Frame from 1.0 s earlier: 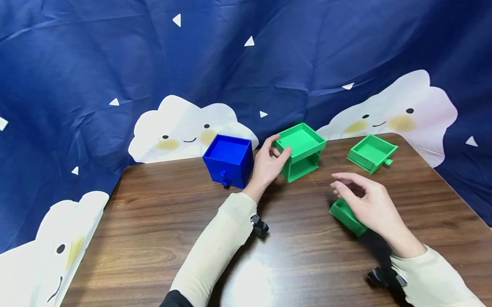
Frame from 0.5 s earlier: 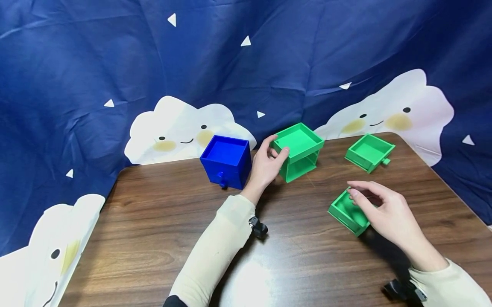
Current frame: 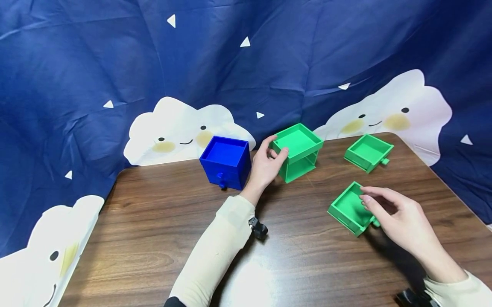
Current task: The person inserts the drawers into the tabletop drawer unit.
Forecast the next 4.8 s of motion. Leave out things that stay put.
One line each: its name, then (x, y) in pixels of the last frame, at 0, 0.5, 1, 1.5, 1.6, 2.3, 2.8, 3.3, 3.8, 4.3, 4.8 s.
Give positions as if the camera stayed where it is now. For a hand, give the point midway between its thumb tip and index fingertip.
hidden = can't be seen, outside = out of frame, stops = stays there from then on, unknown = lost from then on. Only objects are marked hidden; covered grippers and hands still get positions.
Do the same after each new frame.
small green drawer with knob: (356, 209) (356, 209) (356, 209) (356, 209) (356, 209) (356, 209) (358, 210) (355, 209) (351, 202) (341, 197) (332, 191)
right hand: (368, 194) (379, 199) (394, 202) (392, 213) (392, 215) (380, 224) (378, 226) (376, 222) (371, 217) (361, 212) (353, 205)

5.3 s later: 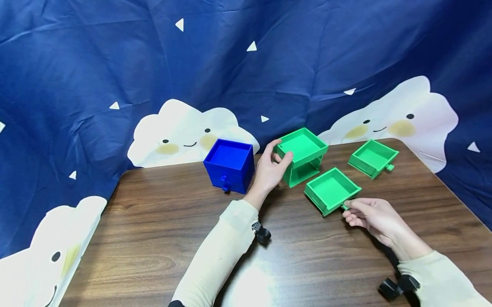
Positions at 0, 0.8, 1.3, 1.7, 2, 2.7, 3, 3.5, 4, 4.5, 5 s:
small green drawer with knob: (332, 191) (322, 185) (317, 184) (317, 183) (314, 184) (316, 183) (314, 181) (311, 179) (309, 176) (306, 175) (305, 175)
right hand: (350, 205) (338, 199) (333, 196) (331, 196) (329, 195) (330, 195) (328, 193) (323, 189) (317, 184) (314, 180) (311, 176)

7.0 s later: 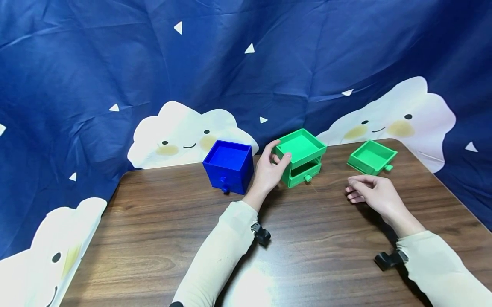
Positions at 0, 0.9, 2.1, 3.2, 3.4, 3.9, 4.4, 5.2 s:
right hand: (351, 181) (378, 178) (396, 167) (392, 167) (392, 168) (385, 172) stops

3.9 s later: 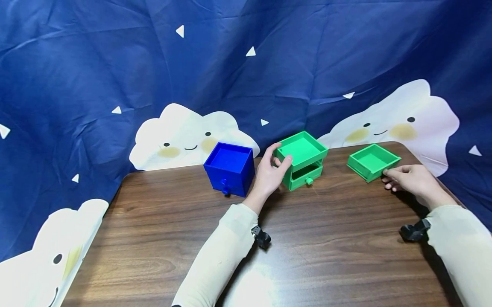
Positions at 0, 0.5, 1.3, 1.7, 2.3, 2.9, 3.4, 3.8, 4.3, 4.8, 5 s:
small green drawer with knob: (374, 162) (372, 162) (373, 164) (374, 166) (370, 170) (363, 173) (358, 175) (351, 178) (343, 179) (336, 180) (334, 180)
right hand: (388, 175) (385, 173) (388, 172) (390, 175) (384, 181) (378, 184) (374, 187) (368, 189) (360, 191) (353, 192) (350, 192)

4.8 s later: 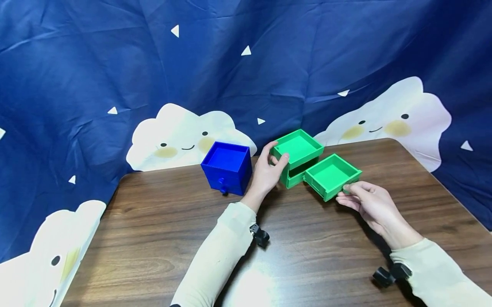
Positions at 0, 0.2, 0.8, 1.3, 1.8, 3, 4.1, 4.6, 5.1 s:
small green drawer with knob: (332, 177) (329, 177) (321, 177) (318, 177) (316, 176) (314, 175) (308, 170) stops
right hand: (349, 188) (346, 188) (337, 189) (334, 189) (332, 188) (327, 185) (319, 176) (314, 172) (311, 169)

